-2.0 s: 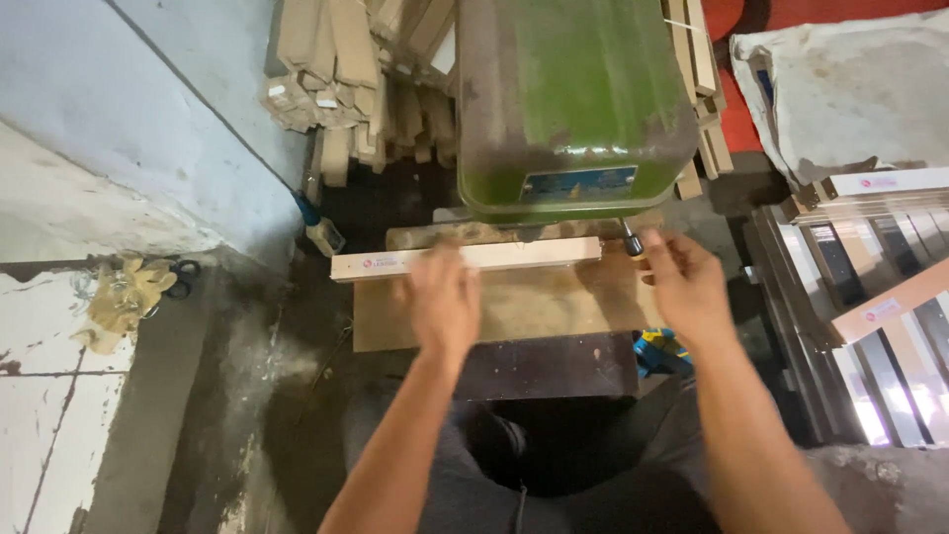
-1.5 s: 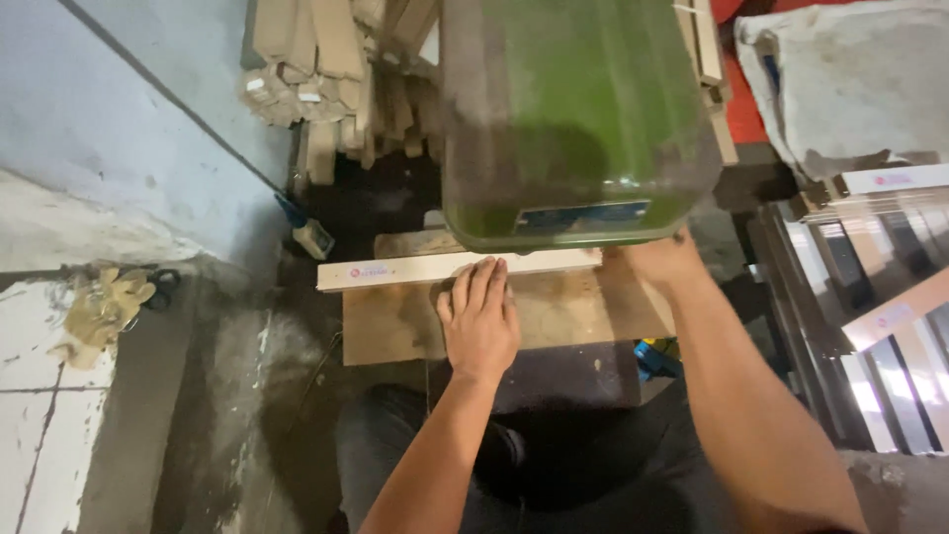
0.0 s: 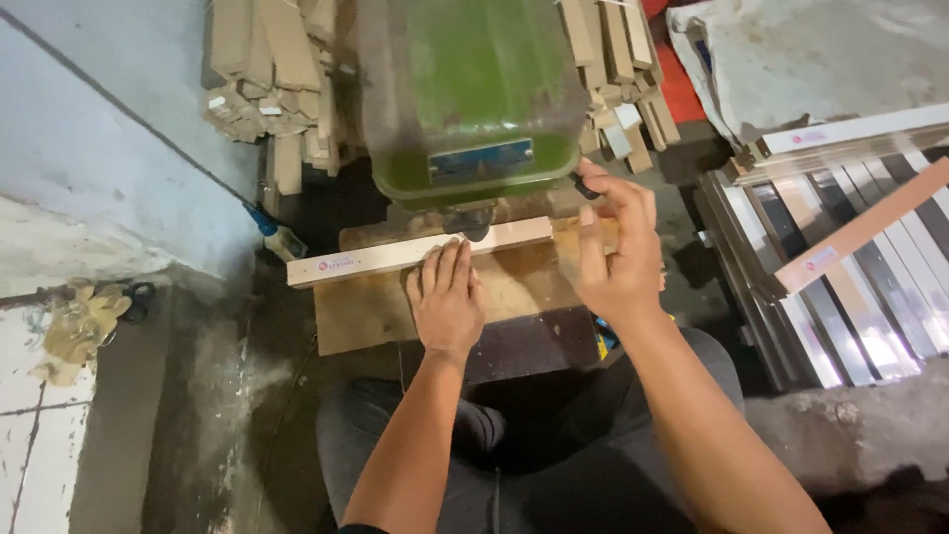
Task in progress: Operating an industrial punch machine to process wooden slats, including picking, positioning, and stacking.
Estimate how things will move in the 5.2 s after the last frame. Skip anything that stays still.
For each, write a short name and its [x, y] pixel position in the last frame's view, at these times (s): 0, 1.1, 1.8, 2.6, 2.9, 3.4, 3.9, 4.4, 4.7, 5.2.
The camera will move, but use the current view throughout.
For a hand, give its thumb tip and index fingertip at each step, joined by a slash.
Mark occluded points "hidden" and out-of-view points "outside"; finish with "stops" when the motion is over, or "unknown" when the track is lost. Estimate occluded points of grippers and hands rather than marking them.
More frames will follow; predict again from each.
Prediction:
beige wooden slat bundle: [421, 252] [418, 252] [416, 248] [366, 265] [365, 263] stops
machine feed handle with black knobs: [586, 184] [579, 199] [569, 217] [569, 217] [569, 217] [569, 217] [569, 217] [571, 218] [588, 213] [598, 192]
left hand: [470, 271]/[466, 242] [467, 281]/[463, 247] [422, 273]/[416, 254] [239, 290]/[236, 293] [240, 286]/[230, 292] [441, 269]/[428, 249] [473, 271]/[457, 243] [466, 271]/[457, 242] [463, 273]/[457, 242] [460, 277]/[454, 241]
right hand: [588, 208]/[582, 185] [579, 60]/[567, 60] [577, 244]/[577, 238] [494, 247]/[497, 244] [493, 245]/[493, 243] [492, 246]/[487, 242] [491, 249]/[482, 247] [574, 199]/[546, 235] [562, 206]/[570, 225] [539, 72]/[531, 59]

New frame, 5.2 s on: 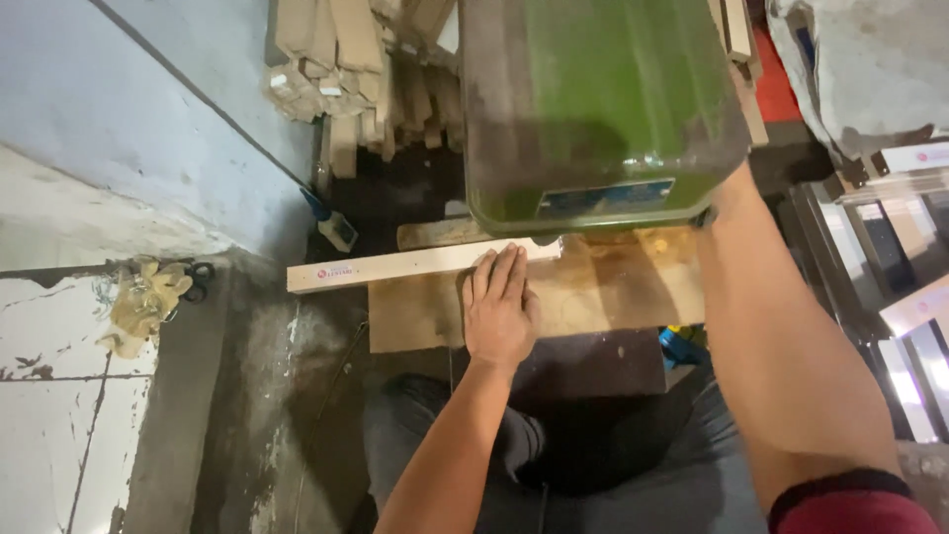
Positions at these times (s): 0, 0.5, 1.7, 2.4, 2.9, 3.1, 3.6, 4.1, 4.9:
beige wooden slat bundle: [426, 263] [423, 268] [424, 269] [428, 266] [425, 266] [425, 269] [434, 271] [627, 269] [641, 248]
machine feed handle with black knobs: [703, 217] [736, 170] [705, 200] [687, 222] [665, 236] stops
left hand: [527, 290]/[524, 252] [528, 291]/[524, 253] [529, 291]/[528, 251] [530, 292]/[527, 252] [528, 288]/[529, 252] [496, 273]/[489, 242] [323, 280]/[298, 290] [509, 297]/[490, 267] [522, 271]/[514, 246]
right hand: [652, 77]/[642, 61] [735, 184]/[720, 153] [713, 213]/[709, 197] [707, 79]/[694, 77] [675, 233]/[651, 246] [635, 272]/[621, 265] [570, 263]/[566, 265] [774, 252]/[780, 251] [780, 241]/[800, 227]

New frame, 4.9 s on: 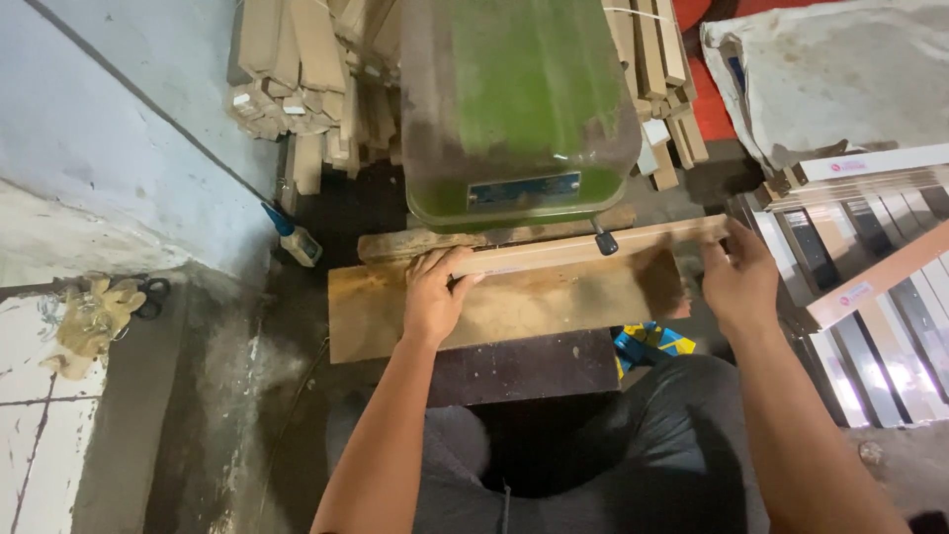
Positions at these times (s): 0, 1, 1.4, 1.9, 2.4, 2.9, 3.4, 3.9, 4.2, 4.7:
beige wooden slat bundle: [586, 248] [578, 247] [582, 247] [582, 242] [576, 244] [579, 238] [579, 241] [520, 279] [423, 271] [410, 274]
machine feed handle with black knobs: [605, 239] [641, 211] [607, 240] [607, 240] [594, 239] [622, 227] [600, 237] stops
left hand: [478, 275]/[470, 251] [472, 275]/[469, 248] [473, 273]/[463, 243] [463, 265]/[458, 250] [463, 264]/[460, 251] [464, 265]/[461, 252] [468, 267]/[463, 251] [420, 301]/[400, 279] [322, 286]/[305, 275] [487, 274]/[477, 246]
right hand: [708, 238]/[726, 226] [599, 224]/[604, 243] [603, 276]/[597, 268] [585, 264]/[587, 234] [605, 244]/[601, 259] [591, 229]/[589, 226] [690, 240]/[692, 197] [647, 287]/[641, 263] [533, 281]/[539, 250] [522, 274]/[544, 249]

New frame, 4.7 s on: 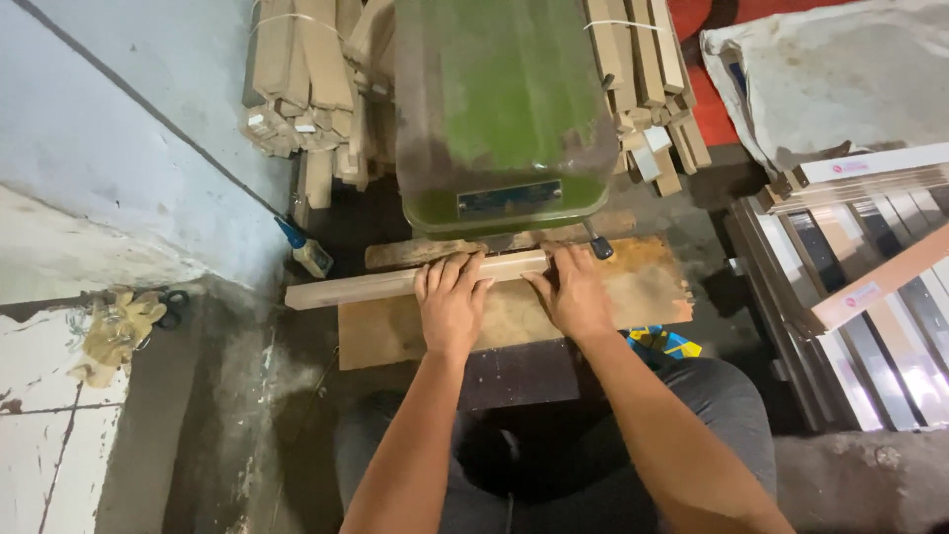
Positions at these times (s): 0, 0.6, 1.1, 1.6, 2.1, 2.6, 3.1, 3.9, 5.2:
left hand: [491, 281]/[480, 254] [490, 275]/[480, 260] [484, 275]/[481, 255] [486, 275]/[483, 251] [484, 269]/[481, 248] [483, 266]/[480, 249] [484, 266]/[482, 250] [425, 288]/[434, 259] unknown
right hand: [525, 280]/[546, 256] [615, 232]/[601, 261] [595, 230]/[611, 251] [602, 238]/[597, 254] [591, 242]/[586, 261] [589, 230]/[602, 245] [597, 238]/[588, 245] outside/[889, 508] unknown

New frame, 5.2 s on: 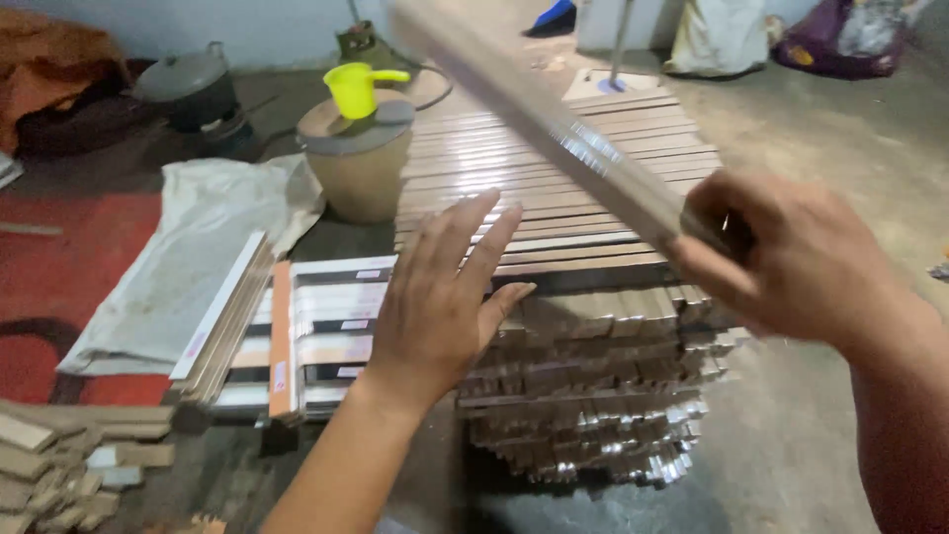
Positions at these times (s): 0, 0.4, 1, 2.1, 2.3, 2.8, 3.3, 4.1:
beige wooden slat bundle: [578, 145] [694, 137] [684, 140] hidden hidden hidden hidden hidden
orange-topped slat bundle: [282, 338] [282, 338] [282, 338] [282, 338] [282, 338] [282, 338] [289, 319] [283, 326]
left hand: [527, 285]/[515, 214] [525, 282]/[513, 237] [524, 280]/[513, 237] [457, 296]/[439, 260] [320, 362]/[320, 339] [284, 450]/[279, 440] stops
right hand: [678, 245]/[696, 230] [716, 168]/[743, 174] [699, 172]/[732, 185] [650, 312]/[634, 288] [387, 478]/[374, 469] [255, 414]/[303, 381] [275, 395]/[309, 370] [266, 397]/[304, 373]

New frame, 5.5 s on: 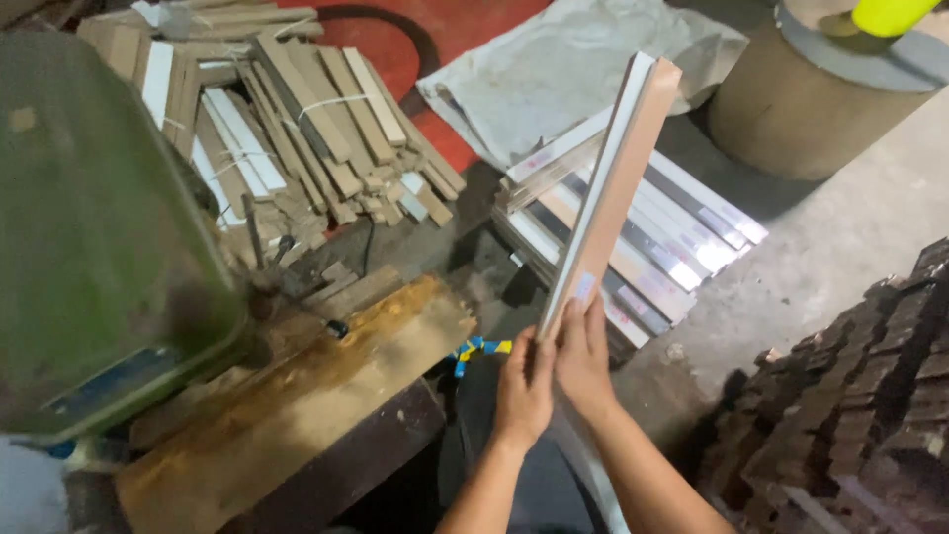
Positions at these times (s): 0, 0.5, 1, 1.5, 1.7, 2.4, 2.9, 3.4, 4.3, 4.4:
machine feed handle with black knobs: [300, 297] [300, 297] [300, 297] [300, 297] [300, 297] [300, 297] [300, 297] [300, 297] [331, 298] [316, 321]
orange-topped slat bundle: [618, 200] [458, 363] [302, 398] [292, 361] [292, 359] [286, 366] [285, 366] [285, 367] [275, 369] [277, 369]
left hand: [548, 341]/[556, 334] [314, 489]/[342, 467] [146, 507]/[175, 509] [159, 461]/[162, 462] [162, 457]/[164, 457] [154, 461]/[154, 455] [157, 458]/[157, 451] [286, 393]/[264, 377] [261, 391]/[256, 379] [260, 404]/[261, 377]
right hand: [578, 301]/[568, 287] [545, 302]/[544, 282] [415, 312]/[431, 302] [404, 294]/[420, 280] [405, 292]/[416, 285] [415, 293]/[415, 286] [416, 294]/[414, 286] [357, 298]/[357, 314] [221, 217]/[222, 218] [229, 204]/[228, 197]

